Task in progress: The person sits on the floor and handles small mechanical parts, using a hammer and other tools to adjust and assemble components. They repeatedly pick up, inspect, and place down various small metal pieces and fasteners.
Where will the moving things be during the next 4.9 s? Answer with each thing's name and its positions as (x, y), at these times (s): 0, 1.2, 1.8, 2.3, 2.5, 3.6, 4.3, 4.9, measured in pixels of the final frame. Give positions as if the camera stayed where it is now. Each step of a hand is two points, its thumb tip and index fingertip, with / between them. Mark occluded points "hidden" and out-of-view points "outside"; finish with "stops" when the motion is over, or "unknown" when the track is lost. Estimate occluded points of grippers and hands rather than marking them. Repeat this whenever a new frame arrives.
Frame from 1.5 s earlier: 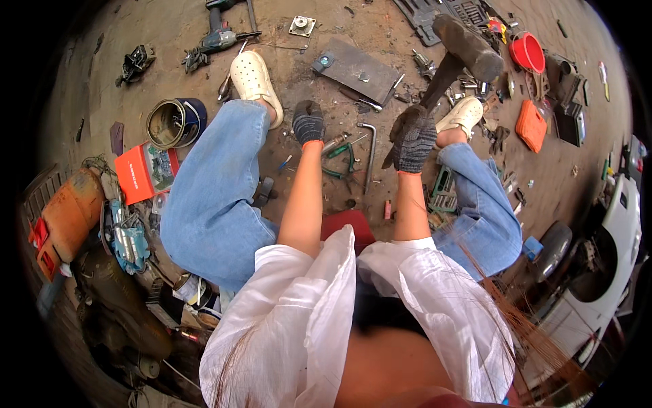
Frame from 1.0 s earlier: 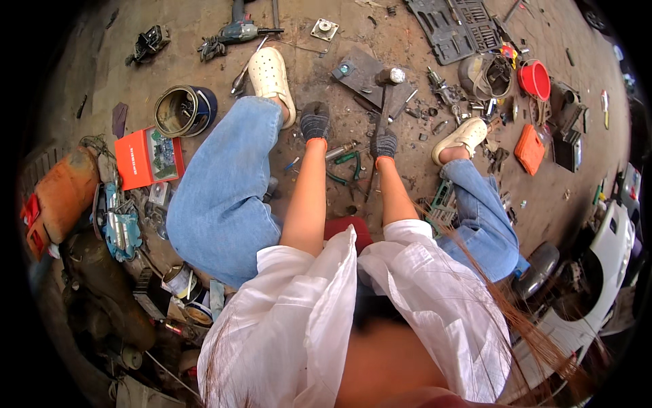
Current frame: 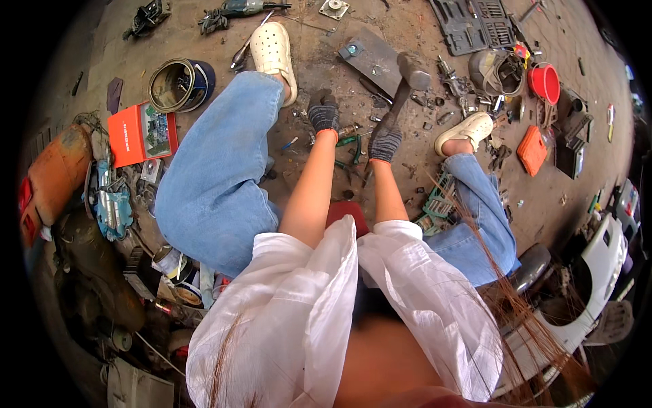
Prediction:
sledge hammer: (401, 97) (399, 118) (400, 111) (402, 96) (395, 97) (383, 114) (394, 126) (452, 309)
small greenish metal piece: (376, 69) (376, 69) (376, 69) (376, 69) (376, 69) hidden (452, 134) (457, 326)
left hand: (331, 96)/(330, 91) (358, 84)/(348, 80) (359, 85)/(356, 72) (323, 93)/(321, 89) (318, 96)/(315, 93) (385, 47)/(380, 40) (447, 144)/(453, 122) (438, 322)/(460, 310)
right hand: (384, 117)/(382, 125) (391, 142)/(384, 151) (393, 131)/(390, 134) (394, 112)/(395, 116) (393, 113)/(394, 123) (378, 128)/(378, 127) (393, 127)/(398, 123) (450, 311)/(464, 299)

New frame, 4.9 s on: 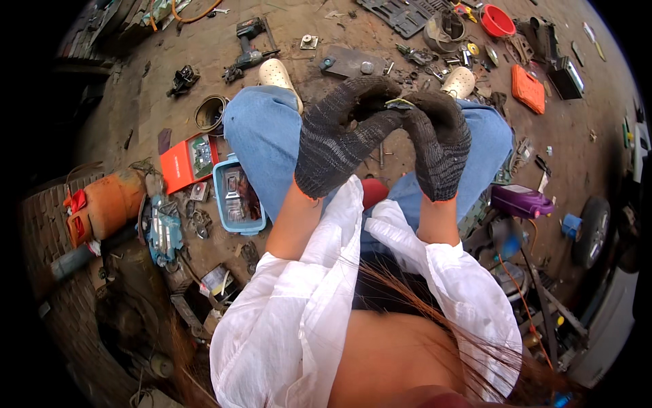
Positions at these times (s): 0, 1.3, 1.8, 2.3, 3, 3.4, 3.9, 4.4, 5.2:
sledge hammer: (367, 70) (367, 70) (367, 70) (367, 70) (367, 70) (367, 70) (367, 70) (359, 91) (387, 125)
small greenish metal piece: (398, 103) (384, 116) (370, 117) (372, 120) (354, 106) (356, 110) hidden hidden hidden
left hand: (389, 121)/(385, 85) (366, 121)/(376, 99) (350, 121)/(352, 101) (352, 120)/(352, 95) (351, 121)/(343, 97) (349, 125)/(345, 110) (269, 58)/(262, 43) (362, 94)/(344, 88) (392, 132)/(386, 128)
right hand: (405, 117)/(411, 101) (369, 139)/(395, 96) (363, 141)/(383, 95) (367, 142)/(377, 98) (370, 122)/(372, 92) (360, 122)/(363, 95) (408, 70)/(417, 68) (390, 90)/(397, 93) (394, 85)/(401, 83)

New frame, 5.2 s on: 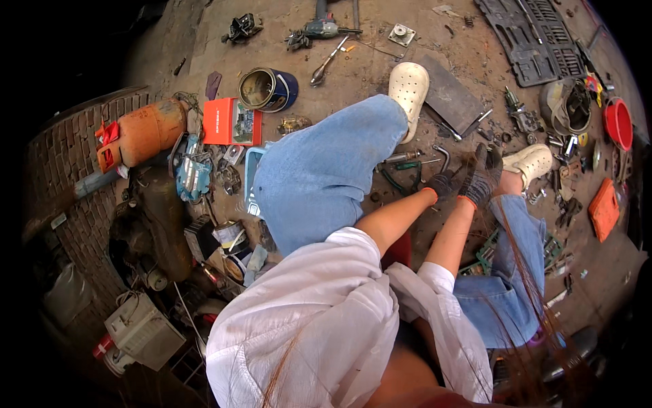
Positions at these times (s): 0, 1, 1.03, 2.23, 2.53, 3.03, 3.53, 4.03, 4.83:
sledge hammer: (454, 175) (439, 168) stops
brown-handled flat screwdriver: (327, 63) (333, 58) (332, 56) (382, 57) (370, 59) (375, 79) (415, 73) (432, 77) (440, 77)
left hand: (456, 182)/(453, 172) (341, 77)/(333, 69) (341, 78)/(332, 70) (361, 67)/(366, 69) (352, 69)/(355, 73) (360, 81)/(358, 75) (397, 76)/(395, 67) (421, 82)/(416, 71) (428, 91)/(428, 71)
right hand: (483, 147)/(492, 146) (446, 103)/(456, 96) (446, 104)/(456, 96) (441, 106)/(450, 91) (439, 105)/(447, 88) (439, 103)/(448, 88) (439, 106)/(448, 91) (438, 107)/(447, 93) (434, 101)/(440, 91)

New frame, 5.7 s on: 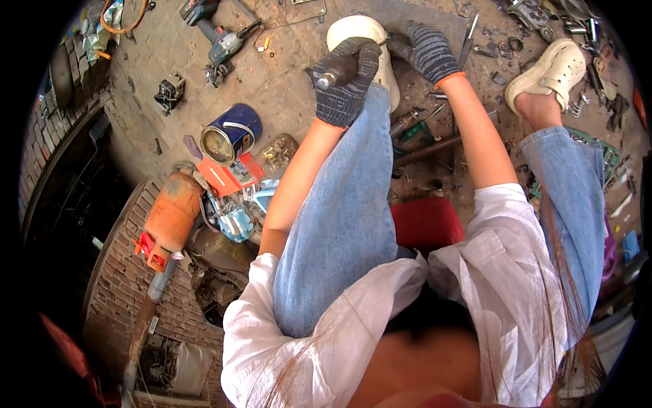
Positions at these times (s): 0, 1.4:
sledge hammer: (438, 148) (452, 141)
right hand: (391, 44)/(394, 27) (458, 126)/(472, 137)

